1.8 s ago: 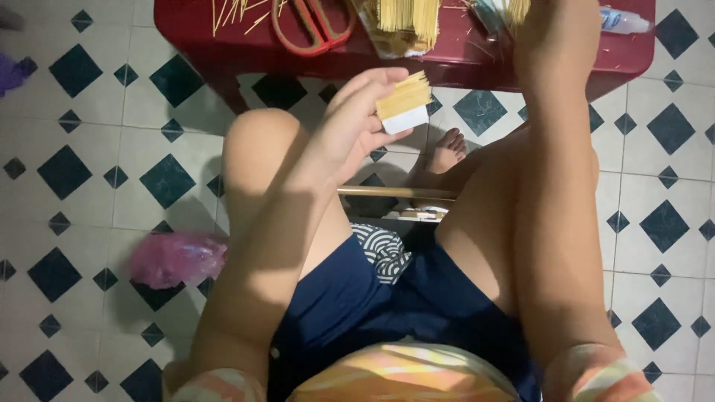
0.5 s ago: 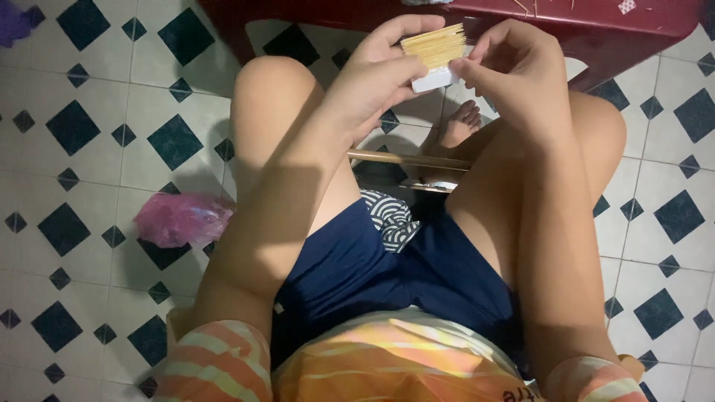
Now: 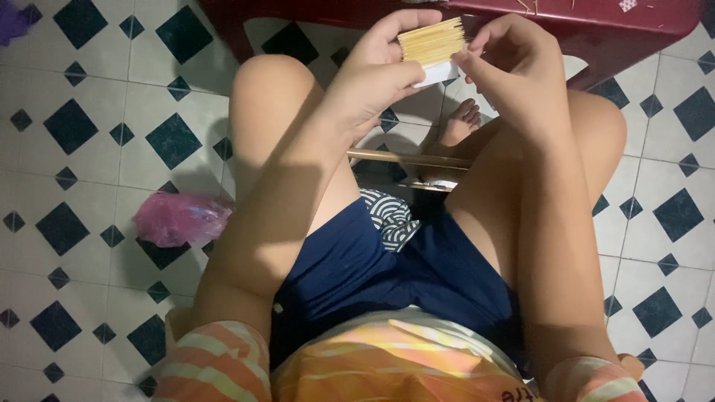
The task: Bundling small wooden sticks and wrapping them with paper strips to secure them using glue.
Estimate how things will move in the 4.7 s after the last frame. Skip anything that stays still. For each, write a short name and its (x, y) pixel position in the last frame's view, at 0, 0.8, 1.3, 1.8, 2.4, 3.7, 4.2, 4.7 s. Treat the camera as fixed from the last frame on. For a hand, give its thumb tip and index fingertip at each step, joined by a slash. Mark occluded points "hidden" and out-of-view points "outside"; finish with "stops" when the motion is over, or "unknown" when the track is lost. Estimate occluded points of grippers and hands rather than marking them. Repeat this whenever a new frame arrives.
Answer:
bundle of wooden sticks on white paper strip: (432, 50) (432, 49) (426, 43) (423, 32) (428, 35) (427, 49) stops
left hand: (420, 78)/(440, 19) (420, 69)/(436, 16) (415, 65)/(428, 11) (418, 54)/(420, 1) (420, 57)/(426, 3) (416, 58)/(433, 16) (411, 45)/(430, 18) (405, 31)/(427, 12)
right hand: (460, 54)/(475, 58) (477, 33)/(475, 51) (479, 36)/(461, 50) (475, 40)/(457, 10) (451, 73)/(456, 5) outside outside (489, 39)/(492, 29)

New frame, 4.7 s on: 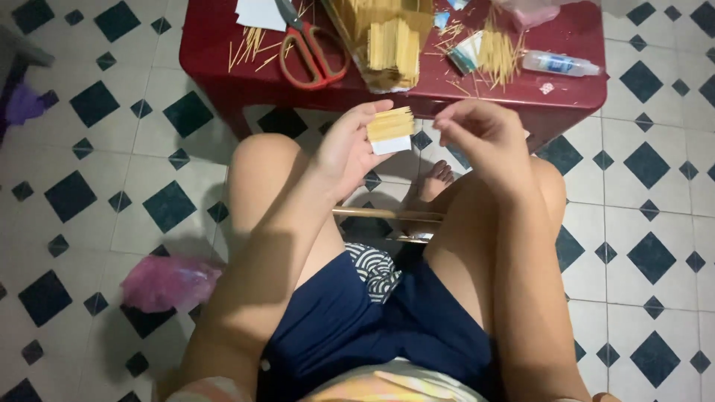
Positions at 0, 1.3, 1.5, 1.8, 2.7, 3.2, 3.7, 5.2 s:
thin wooden stick: (425, 119) (401, 135) hidden hidden hidden hidden hidden hidden
thin wooden stick: hidden hidden hidden hidden (415, 118) (394, 136) (395, 134) hidden
left hand: (373, 116)/(389, 101) (387, 142)/(392, 98) (385, 141)/(392, 97) (378, 137)/(391, 102) (370, 117)/(388, 98) (378, 124)/(389, 98) (384, 142)/(388, 98) (372, 129)/(387, 105)
right hand: (436, 122)/(437, 115) (417, 140)/(421, 125) (419, 137)/(422, 125) (500, 82)/(501, 83) (425, 127)/(426, 121) (410, 137)/(406, 129) (413, 134)/(412, 124) (493, 109)/(483, 101)

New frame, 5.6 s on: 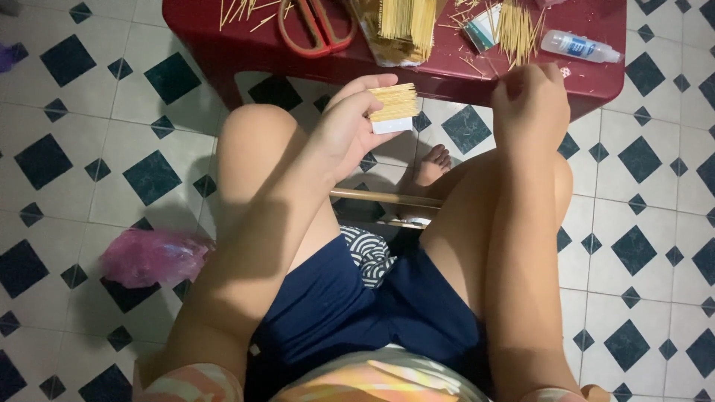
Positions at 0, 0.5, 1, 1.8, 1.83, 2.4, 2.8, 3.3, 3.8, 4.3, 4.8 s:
thin wooden stick: hidden hidden (444, 90) (404, 118) (405, 119) (403, 116) hidden hidden hidden hidden hidden
left hand: (378, 106)/(396, 82) (378, 106)/(396, 83) (375, 85)/(400, 80) (380, 92)/(403, 78) (380, 93)/(403, 78) (386, 111)/(404, 77) (387, 123)/(403, 77) (385, 129)/(406, 74) (388, 125)/(407, 76) (390, 119)/(405, 75) (389, 117)/(404, 75)
right hand: (510, 87)/(506, 85) (525, 70)/(520, 77) (470, 98)/(469, 102) (431, 115)/(431, 120) (430, 114)/(432, 121) (426, 112)/(430, 122) (427, 107)/(433, 122) (417, 108)/(429, 110) (419, 110)/(427, 110) (424, 112)/(427, 114) (430, 99)/(436, 103)

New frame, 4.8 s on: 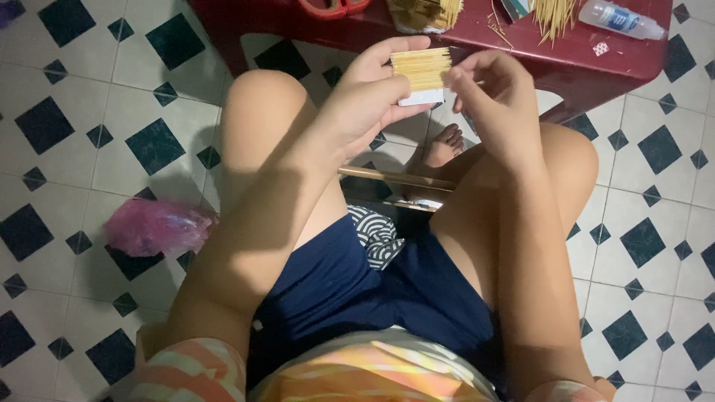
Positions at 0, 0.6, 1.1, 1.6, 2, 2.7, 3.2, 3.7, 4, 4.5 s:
bundle of wooden sticks on white paper strip: (421, 75) (422, 72) (419, 72) (417, 65) (420, 61) (411, 61) (424, 69) stops
left hand: (408, 89)/(428, 41) (421, 87)/(437, 48) (406, 92)/(428, 41) (401, 82)/(421, 32) (407, 77)/(422, 30) (398, 77)/(412, 28) (418, 80)/(430, 35) (411, 87)/(434, 39) (408, 85)/(428, 41) (405, 87)/(426, 44)
right hand: (455, 70)/(461, 75) (431, 79)/(435, 84) (464, 65)/(464, 80) (517, 70)/(521, 86) (500, 73)/(491, 85) (537, 71)/(507, 56) (455, 77)/(456, 73) (450, 80)/(452, 77) (454, 90)/(448, 75) (450, 89)/(447, 79)

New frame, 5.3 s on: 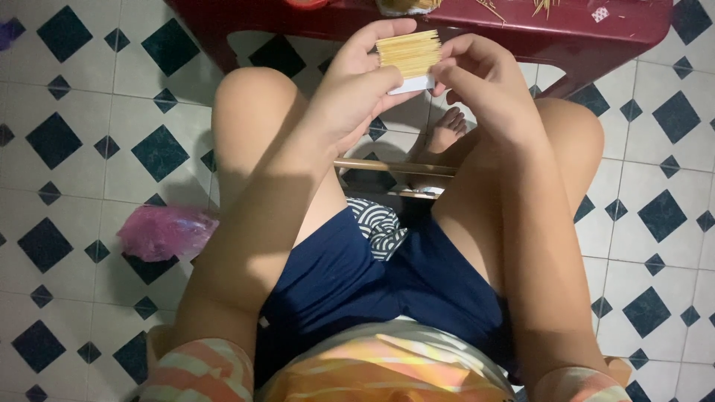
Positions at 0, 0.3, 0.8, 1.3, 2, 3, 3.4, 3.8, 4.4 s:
bundle of wooden sticks on white paper strip: (409, 59) (410, 60) (410, 60) (408, 61) (413, 61) (406, 56) (404, 56) (411, 73) (419, 86)
left hand: (399, 81)/(414, 25) (401, 74)/(416, 26) (397, 81)/(414, 27) (394, 82)/(413, 28) (394, 83)/(414, 29) (384, 52)/(405, 24) (383, 51)/(403, 24) (400, 59)/(419, 40) (421, 82)/(429, 59)
right hand: (437, 69)/(433, 62) (437, 68)/(434, 62) (436, 68)/(435, 63) (434, 68)/(431, 63) (434, 70)/(438, 62) (440, 63)/(437, 54) (466, 49)/(464, 37) outside outside

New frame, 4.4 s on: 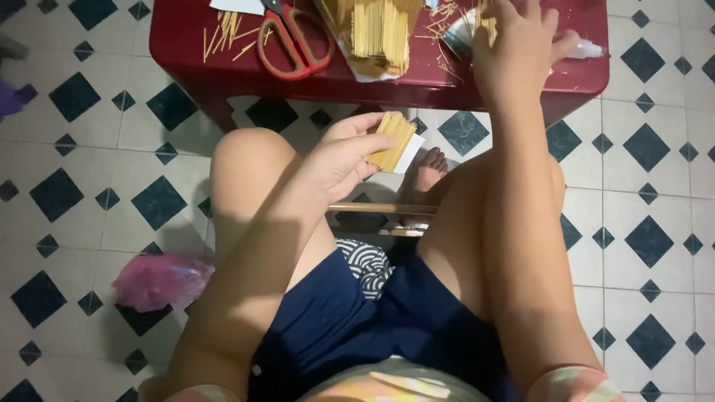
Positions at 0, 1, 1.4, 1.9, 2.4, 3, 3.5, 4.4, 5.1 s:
bundle of wooden sticks on white paper strip: (394, 143) (381, 127) (370, 118) (363, 114) (366, 115) (365, 116) (365, 117) (368, 120) (383, 146)
thin wooden stick: hidden hidden (390, 108) (383, 106) (375, 111) (369, 115) hidden hidden hidden
left hand: (395, 140)/(402, 119) (372, 117)/(382, 95) (366, 111)/(362, 86) (361, 106)/(358, 76) (366, 110)/(364, 75) (364, 110)/(363, 77) (366, 110)/(366, 78) (366, 110)/(369, 77) (388, 138)/(394, 93)
right hand: (487, 31)/(484, 15) (473, 72)/(478, 65) (390, 122)/(393, 124) (390, 127)/(393, 128) (386, 128)/(386, 131) (383, 129)/(380, 121) (380, 132)/(374, 121) (380, 147)/(372, 119) (360, 176)/(372, 114)

